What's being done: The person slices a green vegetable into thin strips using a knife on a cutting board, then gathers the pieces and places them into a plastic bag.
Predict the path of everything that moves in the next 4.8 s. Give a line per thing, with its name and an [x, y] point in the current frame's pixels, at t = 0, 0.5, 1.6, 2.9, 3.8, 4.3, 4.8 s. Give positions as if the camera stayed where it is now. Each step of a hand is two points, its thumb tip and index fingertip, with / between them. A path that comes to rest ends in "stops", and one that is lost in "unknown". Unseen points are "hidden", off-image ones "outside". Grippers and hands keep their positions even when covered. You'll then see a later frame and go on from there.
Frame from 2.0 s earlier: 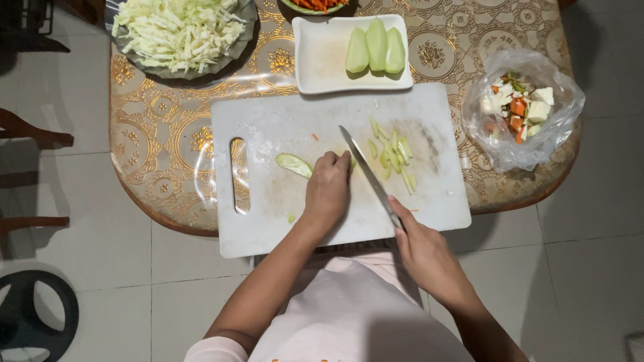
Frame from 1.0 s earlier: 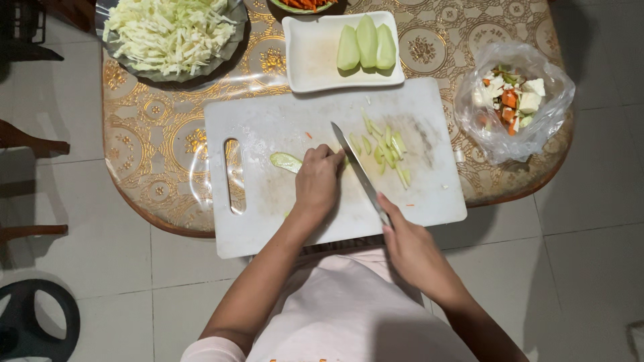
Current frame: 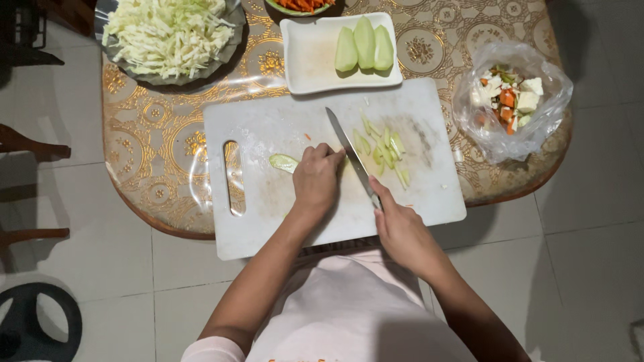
kitchen knife with black and white handle: [359, 168] [384, 178] [366, 189] [373, 175] [369, 175] [372, 184] [351, 162]
small green vegetable piece: [343, 160] [361, 149] hidden hidden hidden hidden hidden
flat green vegetable slice: [285, 163] [285, 163] [329, 153] [341, 155] [343, 162] stops
left hand: [340, 160]/[344, 152] [356, 150]/[359, 145] [339, 174]/[339, 160] [344, 174]/[338, 145] [340, 176]/[338, 147] stops
right hand: [375, 211]/[373, 177] [399, 223]/[398, 187] [390, 234]/[385, 197] [398, 217]/[391, 182] [394, 216]/[387, 182] [403, 226]/[395, 193] [373, 205]/[367, 173]

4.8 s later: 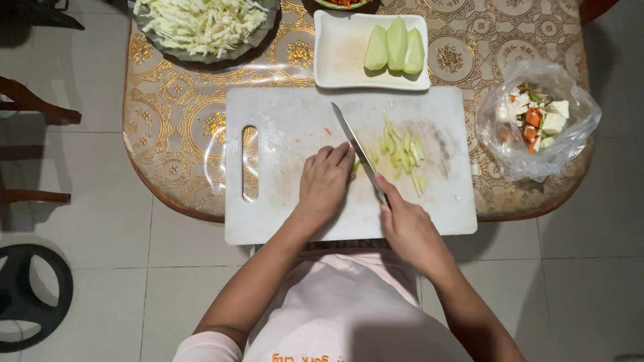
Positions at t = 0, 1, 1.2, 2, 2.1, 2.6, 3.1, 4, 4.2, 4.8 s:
kitchen knife with black and white handle: [365, 162] [363, 166] [365, 171] [373, 199] [366, 182] [388, 180] [410, 162] [450, 194] [440, 183] [422, 174]
bunch of thin green vegetable strips: [401, 152] [401, 152] [401, 152] [401, 152] [401, 152] [401, 152] [387, 141] [399, 151] [398, 152] [394, 139]
left hand: [353, 176]/[352, 149] [349, 174]/[352, 157] [350, 174]/[351, 162] [353, 171]/[351, 160] [352, 172]/[351, 160] [364, 156]/[364, 154] [429, 208]/[436, 168] [394, 156]/[377, 109] [392, 168]/[382, 108] [399, 156]/[393, 121]
right hand: [383, 207]/[379, 174] [378, 211]/[377, 178] [381, 218]/[379, 184] [388, 249]/[388, 212] [380, 225]/[381, 191] [405, 224]/[404, 189] [426, 218]/[436, 194] [470, 230]/[465, 213] [469, 212]/[459, 195] [450, 198]/[436, 186]

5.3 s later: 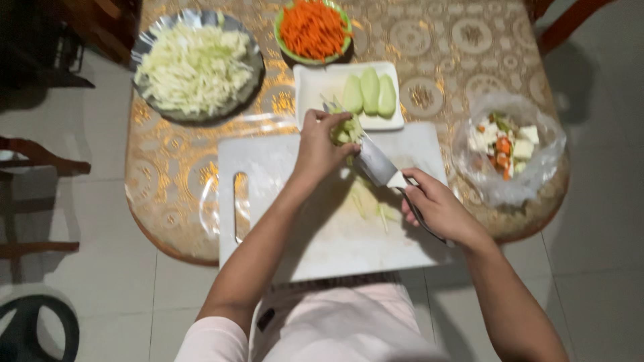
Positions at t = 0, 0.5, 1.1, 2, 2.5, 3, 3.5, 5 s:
kitchen knife with black and white handle: [378, 164] [353, 126] [350, 118] [348, 121] [385, 163] [429, 233] [413, 242] [354, 143]
bunch of thin green vegetable strips: [347, 131] [322, 91] [330, 89] [321, 111] [314, 125] stops
small bunch of green vegetable strips: [372, 206] [372, 206] [372, 206] [372, 206] [372, 206] [372, 211] [373, 205] [330, 108]
left hand: [356, 149]/[347, 117] [326, 115]/[327, 84] [334, 92]/[332, 84] [324, 108]/[330, 88] [335, 141]/[336, 121] [366, 179]/[373, 168] [376, 231]/[368, 198] [334, 122]/[328, 98]
right hand: [407, 189]/[394, 181] [377, 146]/[377, 135] [371, 138]/[372, 128] [366, 148]/[368, 137] [407, 202]/[405, 184] [447, 266]/[445, 250] [436, 275]/[429, 263] [371, 169]/[369, 160]

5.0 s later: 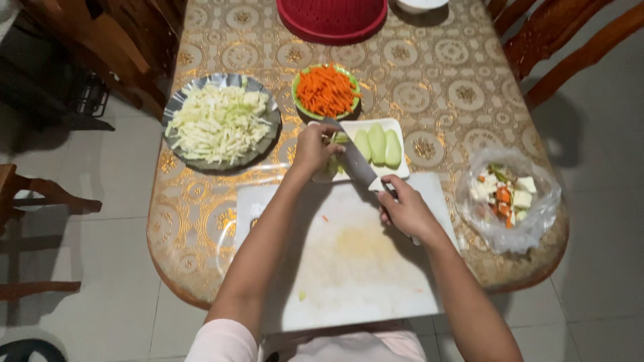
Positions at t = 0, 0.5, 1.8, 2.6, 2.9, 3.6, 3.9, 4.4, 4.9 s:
kitchen knife with black and white handle: [362, 170] [357, 156] [412, 192] [371, 265] [371, 256] [372, 255] [369, 259] [367, 258] [355, 237]
peeled green vegetable wedge: [362, 145] [362, 145] [354, 168] [342, 237] [343, 235] [347, 231] stops
left hand: [343, 151]/[337, 130] [341, 146]/[339, 128] [340, 172]/[332, 158] [345, 264]/[341, 240] [347, 254]/[343, 231] [352, 251]/[349, 229] stops
right hand: [378, 194]/[376, 186] [372, 179]/[374, 169] [424, 231]/[420, 220] [384, 301]/[387, 278] [389, 300]/[391, 260] [388, 302]/[390, 262] [386, 305]/[385, 264] [384, 307]/[384, 268] [368, 281]/[367, 246]

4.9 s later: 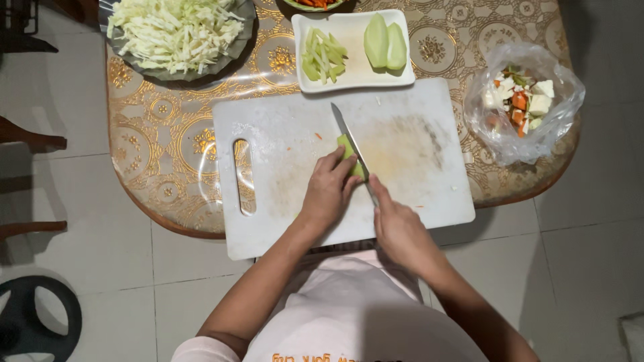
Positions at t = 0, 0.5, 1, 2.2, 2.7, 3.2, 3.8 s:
kitchen knife with black and white handle: [362, 166] [379, 180] [373, 191] [372, 187] [366, 190] [356, 179] [376, 192]
right hand: [376, 211]/[375, 175] [394, 218]/[393, 182] [392, 230]/[390, 192] [393, 227]/[390, 188] [386, 237]/[383, 199] [373, 227]/[372, 190] [393, 230]/[391, 190]

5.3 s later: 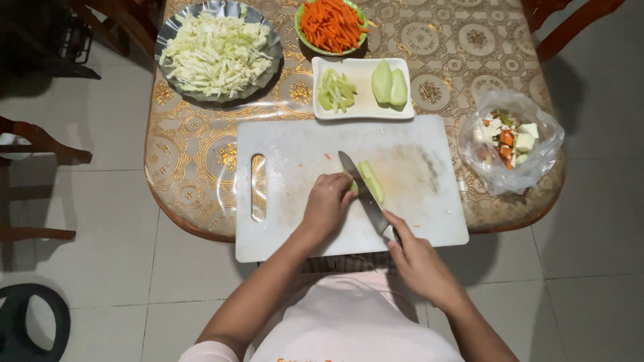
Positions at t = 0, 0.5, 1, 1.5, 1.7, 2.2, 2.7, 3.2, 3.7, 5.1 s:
kitchen knife with black and white handle: [373, 209] [387, 199] [411, 211] [438, 212] [439, 209] [385, 202] [346, 193] [383, 193] [394, 204] [388, 195]
peeled green vegetable wedge: [359, 184] [372, 173] [383, 194] [377, 187] [376, 189] [359, 192] [313, 184] [323, 187] [354, 170] [357, 167]
left hand: [354, 192]/[351, 179] [392, 216]/[395, 195] [374, 201]/[388, 187] [365, 189]/[384, 166] [382, 211]/[391, 165] [352, 201]/[352, 180] [288, 173]/[296, 159] [338, 136]/[335, 119] [347, 191]/[353, 161] [358, 183]/[354, 157]
right hand: [391, 244]/[387, 212] [406, 237]/[409, 217] [433, 251]/[433, 223] [467, 257]/[466, 232] [465, 245]/[459, 235] [405, 232]/[401, 226] [365, 220]/[362, 213] [399, 224]/[398, 212] [414, 243]/[411, 214] [410, 235]/[403, 200]

